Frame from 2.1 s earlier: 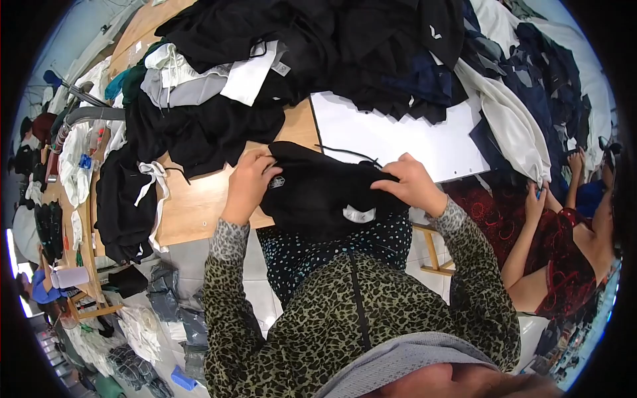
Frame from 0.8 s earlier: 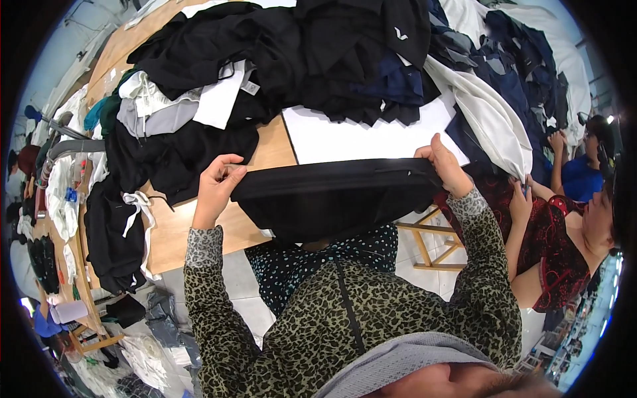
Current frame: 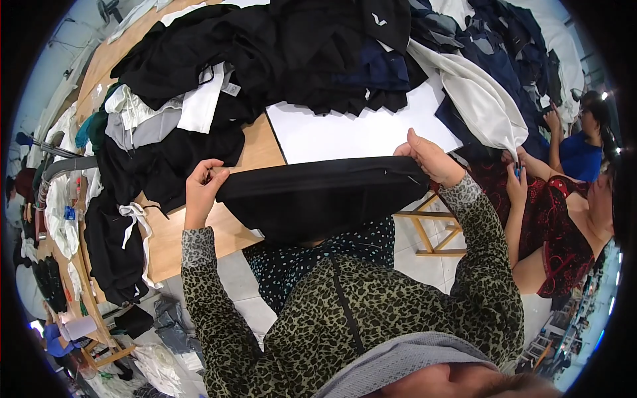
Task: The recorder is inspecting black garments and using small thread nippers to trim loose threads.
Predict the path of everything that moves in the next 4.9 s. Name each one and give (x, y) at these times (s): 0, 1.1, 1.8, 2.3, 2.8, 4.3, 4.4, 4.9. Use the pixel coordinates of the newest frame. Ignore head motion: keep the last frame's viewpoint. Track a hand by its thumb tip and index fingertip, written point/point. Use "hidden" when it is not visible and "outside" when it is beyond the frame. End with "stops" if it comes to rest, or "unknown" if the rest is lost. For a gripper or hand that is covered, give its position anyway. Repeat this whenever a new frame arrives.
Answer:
black drawstring pants: (318, 197) (335, 224) (284, 178) (268, 195) (266, 192) (283, 202) (273, 198) (294, 195)
red-handled thread nippers: hidden hidden (178, 138) (146, 164) hidden (200, 140) (191, 145) hidden
left hand: (226, 170)/(223, 165) (314, 190)/(322, 177) (191, 153)/(185, 139) (159, 173)/(155, 165) (180, 157)/(175, 138) (217, 144)/(217, 139) (212, 144)/(210, 135) (191, 235)/(192, 223)
right hand: (409, 125)/(392, 165) (400, 231)/(405, 224) (376, 114)/(364, 104) (464, 158)/(461, 149) (409, 175)/(403, 159) (334, 200)/(333, 195) (316, 202)/(320, 182) (387, 154)/(413, 141)

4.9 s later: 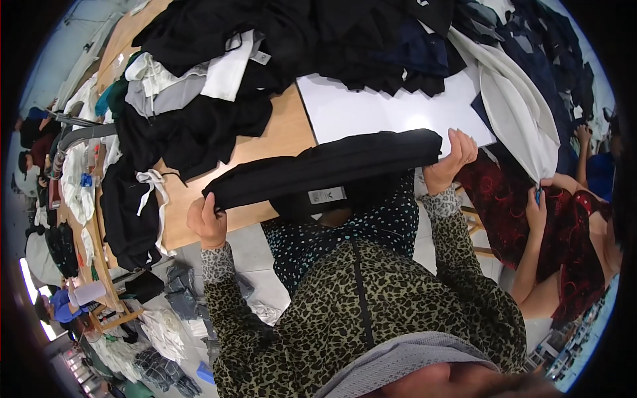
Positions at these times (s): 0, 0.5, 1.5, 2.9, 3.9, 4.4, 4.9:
black drawstring pants: (323, 171) (327, 171) (348, 162) (269, 267) (299, 147) (291, 152) (292, 154)
left hand: (211, 204)/(212, 191) (222, 214)/(224, 203) (305, 177)/(310, 156) (193, 354)/(210, 351) (294, 212)/(284, 203) (322, 196)/(320, 175) (261, 219)/(263, 203)
right hand: (424, 140)/(453, 130) (430, 145)/(458, 135) (317, 197)/(316, 159) (268, 367)/(269, 346) (404, 158)/(413, 137) (398, 165)/(411, 146) (410, 158)/(438, 140)

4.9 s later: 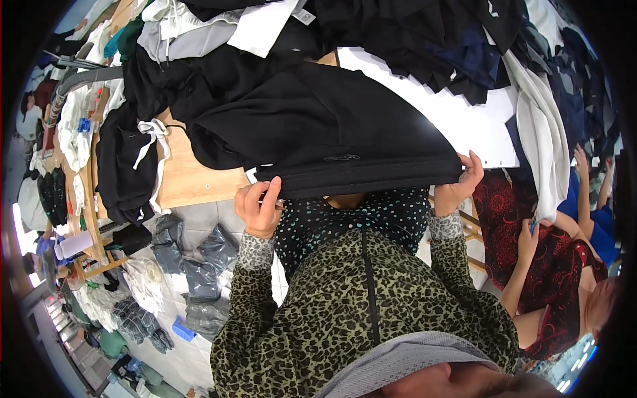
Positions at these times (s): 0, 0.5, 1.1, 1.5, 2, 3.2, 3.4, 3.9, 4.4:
black drawstring pants: (318, 129) (317, 129) (311, 129) (304, 128) (302, 130) (304, 128) stops
right hand: (439, 160)/(470, 151) (441, 160)/(473, 153) (437, 159)/(466, 149) (393, 183)/(381, 151) (382, 137)/(376, 139) (377, 151)/(373, 151) (373, 162)/(371, 163) (377, 165)/(378, 167) (374, 179)/(371, 172)

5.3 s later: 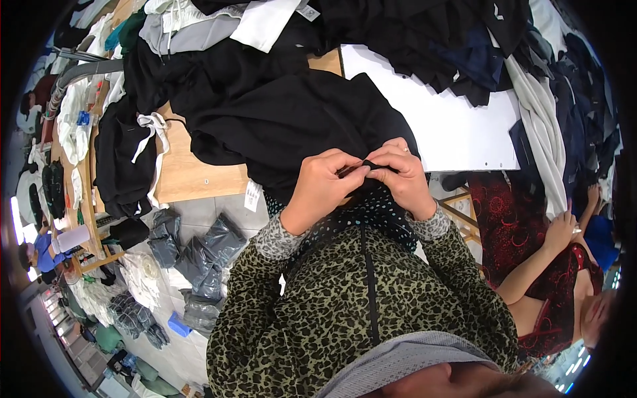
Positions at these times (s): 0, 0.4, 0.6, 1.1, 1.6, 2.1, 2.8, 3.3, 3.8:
red-handled thread nippers: (347, 170) (356, 174) (359, 175) (369, 179) (351, 164) (363, 165) hidden hidden hidden
left hand: (362, 169)/(358, 163) (360, 168)/(356, 170) (360, 165)/(359, 168) (362, 175)/(360, 171) (357, 167)/(358, 161) (364, 162)/(364, 158) (370, 157)/(374, 150) (367, 162)/(373, 149) (368, 175)/(369, 150)
right hand: (370, 175)/(371, 164) (372, 178)/(372, 166) (372, 178)/(372, 166) (371, 179)/(371, 167) (368, 174)/(368, 168) (371, 172)/(369, 162) (379, 165)/(373, 156) (383, 169)/(381, 159) (386, 171)/(381, 152)

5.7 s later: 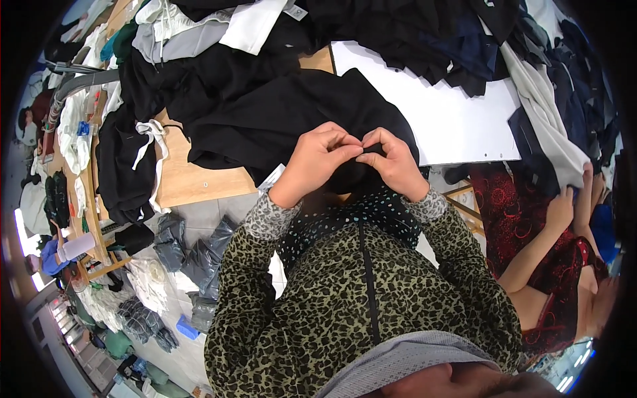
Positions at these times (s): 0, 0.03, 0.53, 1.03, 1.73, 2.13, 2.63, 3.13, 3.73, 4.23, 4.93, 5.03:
red-handled thread nippers: hidden hidden (344, 131) (344, 151) (351, 152) (351, 152) (353, 151) (347, 128) (348, 139) (350, 147) (372, 149) (368, 136)
left hand: (353, 148)/(353, 144) (355, 147)/(354, 144) (359, 138)/(358, 144) (348, 166)/(349, 135) (356, 168)/(353, 144) (354, 165)/(355, 138) (358, 167)/(357, 138) (359, 154)/(355, 127) (365, 155)/(365, 136) (365, 162)/(366, 147) (369, 149)/(366, 147) (370, 143)/(365, 142)
right hand: (360, 155)/(365, 147) (360, 156)/(365, 147) (359, 154)/(364, 147) (367, 158)/(369, 147) (365, 157)/(367, 148) (366, 156)/(368, 147) (369, 158)/(373, 147) (374, 145)/(375, 135) (378, 157)/(374, 134) (377, 161)/(379, 148) stops

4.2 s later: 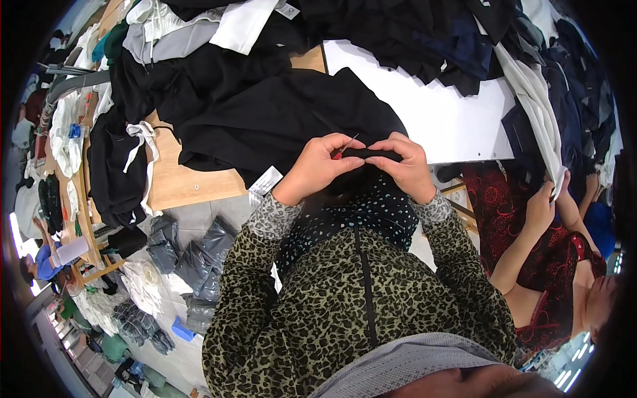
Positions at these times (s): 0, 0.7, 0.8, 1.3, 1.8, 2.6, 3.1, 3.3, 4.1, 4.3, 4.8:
black drawstring pants: (291, 121) (290, 123) (290, 124) (292, 123) (293, 123) (293, 123) (293, 123) (293, 123) (296, 126) (300, 125) (309, 123)
red-handled thread nippers: (344, 148) (366, 150) (363, 137) (366, 143) (370, 145) (355, 155) (358, 154) (355, 141) (379, 133) (391, 136) (386, 123)
left hand: (360, 163)/(360, 148) (364, 150)/(361, 148) (365, 144)/(360, 143) (365, 147)/(362, 144) (371, 146)/(367, 142) (356, 166)/(352, 144) (362, 165)/(356, 144) (360, 155)/(351, 130) (385, 140)/(376, 140) (391, 140)/(380, 139) (394, 138)/(386, 122)
right hand: (371, 162)/(374, 149) (370, 159)/(373, 151) (369, 159)/(372, 151) (371, 156)/(372, 149) (370, 154)/(371, 147) (375, 159)/(377, 149) (376, 158)/(377, 149) (377, 157)/(378, 148) (389, 153)/(388, 147) (395, 151)/(394, 145) (401, 154)/(400, 147)

